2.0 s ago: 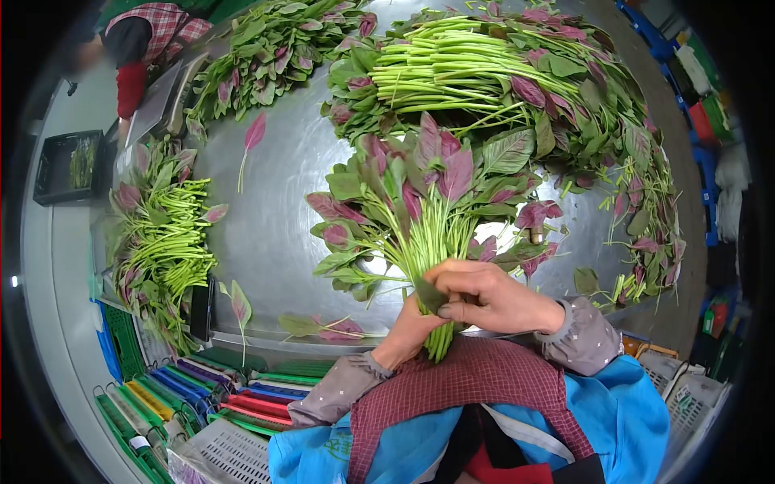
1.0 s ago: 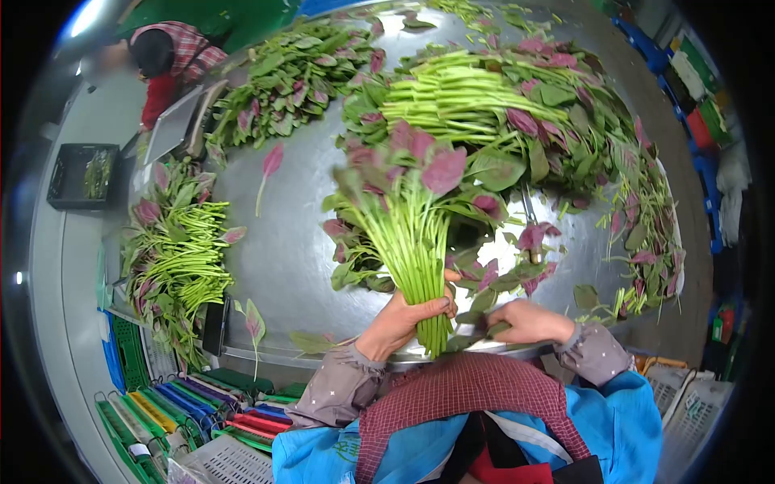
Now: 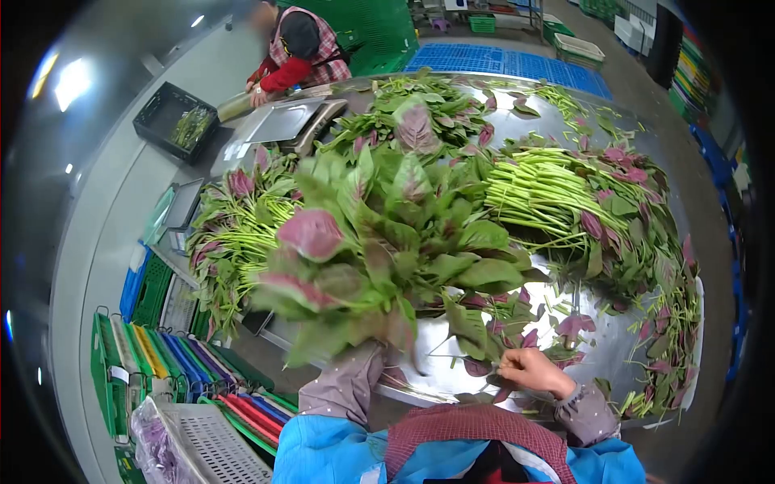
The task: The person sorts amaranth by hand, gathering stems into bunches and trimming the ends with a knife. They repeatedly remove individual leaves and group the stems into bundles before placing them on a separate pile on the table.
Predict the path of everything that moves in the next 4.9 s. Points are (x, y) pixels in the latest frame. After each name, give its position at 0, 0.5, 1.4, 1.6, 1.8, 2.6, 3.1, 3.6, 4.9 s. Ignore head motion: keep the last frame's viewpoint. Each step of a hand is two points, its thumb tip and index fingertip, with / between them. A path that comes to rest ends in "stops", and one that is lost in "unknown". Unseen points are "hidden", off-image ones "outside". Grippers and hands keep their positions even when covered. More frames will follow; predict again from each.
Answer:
amaranth bunch with green stems and purple-green leaves: (387, 248) (395, 273) (334, 117) (338, 166) (353, 199) (363, 199) stops
amaranth bunch with long green stems and purple-green leaves: hidden hidden hidden hidden hidden (593, 163) (595, 158) (591, 162) (620, 109)
left hand: (401, 291)/(403, 288) (383, 280)/(391, 277) (382, 165)/(385, 158) (376, 172)/(378, 176) (395, 197)/(400, 201) (420, 245)/(415, 238) (429, 251)/(427, 246) (435, 254)/(434, 249) (442, 261)/(441, 257)
right hand: (498, 374)/(507, 372) (496, 375)/(500, 370) (482, 379)/(486, 376) (492, 367)/(495, 364) (547, 289)/(548, 287) (577, 165)/(577, 149) (584, 164)/(587, 154) (576, 164)/(577, 155) (617, 116)/(615, 111)

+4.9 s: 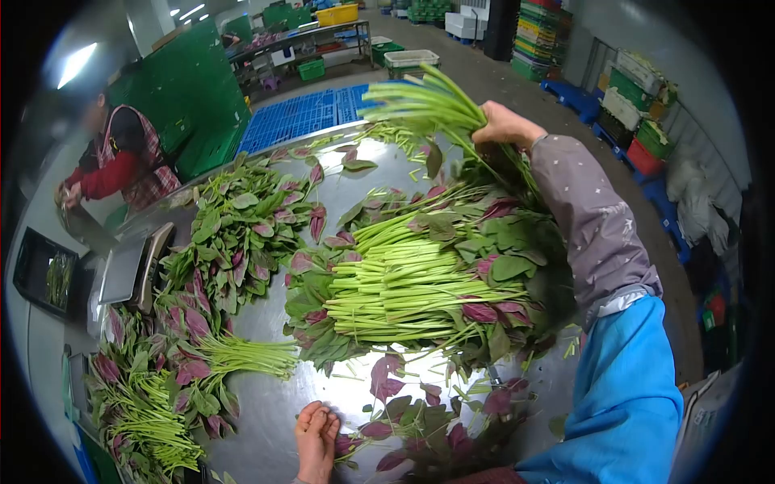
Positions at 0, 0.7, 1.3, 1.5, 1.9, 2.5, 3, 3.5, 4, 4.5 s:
amaranth bunch with long green stems and purple-green leaves: (478, 127) (427, 399) (360, 472) (368, 472) outside (394, 437) (416, 450) (393, 475) (414, 450) (420, 446)
knife with wooden handle: (494, 390) (494, 390) (494, 390) (494, 390) (494, 390) (521, 412) (471, 430) (533, 414) (536, 424) (536, 424)
left hand: (320, 411)/(317, 405) (365, 466)/(382, 404) (356, 452)/(368, 438) (343, 457)/(359, 447) outside/(173, 466) (427, 440)/(425, 417) (449, 450)/(440, 432) (432, 452)/(430, 425) (380, 438)/(351, 398) (444, 481)/(410, 438)
right hand: (475, 138)/(472, 131) (420, 414)/(404, 383) outside/(381, 475) outside/(413, 454) (518, 437)/(526, 423) (525, 432)/(523, 421) (490, 445)/(495, 431) (494, 466)/(513, 423) (409, 476)/(401, 443) (467, 439)/(419, 425)

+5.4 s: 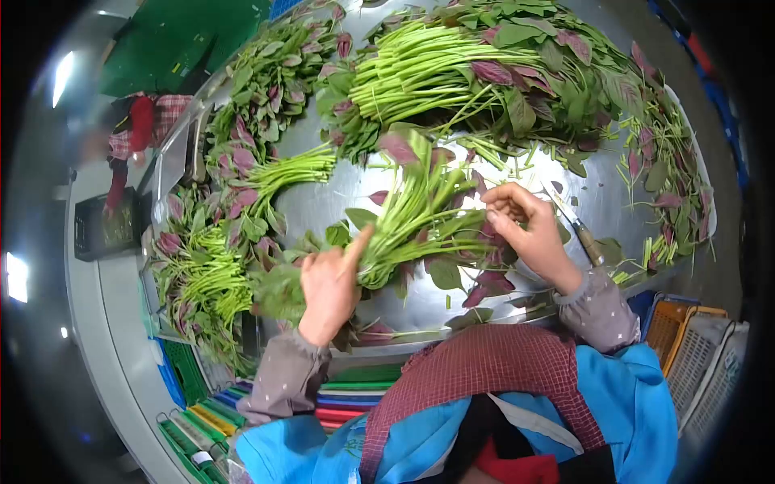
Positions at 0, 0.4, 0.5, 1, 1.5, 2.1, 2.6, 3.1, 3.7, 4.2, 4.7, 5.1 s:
amaranth bunch with long green stems and purple-green leaves: (375, 248) (380, 251) (385, 252) (389, 251) (362, 266) (360, 270) (366, 269) (372, 272) (374, 317) (415, 226) (417, 229) (399, 222)
left hand: (344, 273)/(368, 229) (353, 274)/(374, 228) (357, 277)/(376, 227) (362, 285)/(368, 228) (366, 310)/(367, 272) (359, 324)/(374, 279) (360, 327)/(373, 268) (371, 324)/(376, 266) (340, 331)/(382, 287) (334, 262)/(347, 214) (442, 277)/(460, 261) (440, 287)/(436, 269)
right hand: (490, 216)/(485, 203) (452, 243)/(461, 224) (438, 256)/(449, 228) (483, 195)/(492, 172) (486, 181)/(481, 180) (483, 137)/(479, 145) (506, 116)/(495, 118) (524, 142)/(507, 141) (439, 290)/(407, 261) (473, 237)/(434, 262) (466, 274)/(470, 253) (452, 262)/(449, 252)

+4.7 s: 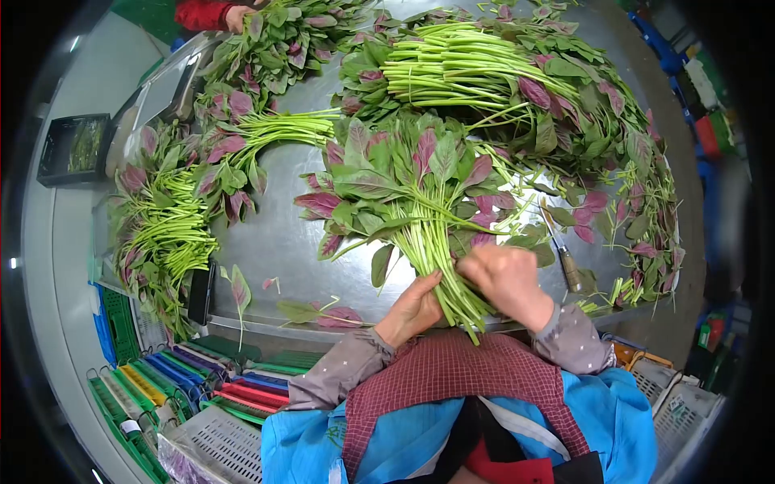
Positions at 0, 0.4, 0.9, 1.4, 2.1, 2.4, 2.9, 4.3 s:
amaranth bunch with long green stems and purple-green leaves: (420, 218) (408, 205) (417, 212) (417, 200) (435, 123) (417, 115) (410, 215) (407, 202)
left hand: (435, 271)/(452, 260) (439, 281)/(434, 262) (416, 284)/(429, 278) (432, 290)/(434, 285) (308, 226)/(313, 233) (282, 242)/(300, 249) (415, 280)/(427, 275) (439, 282)/(437, 277)
right hand: (465, 273)/(472, 253) (453, 258)/(449, 248) (445, 272)/(435, 275) (450, 283)/(448, 260) (540, 205)/(550, 173) (489, 196)/(483, 172) (457, 264)/(440, 270) (582, 188)/(580, 186)

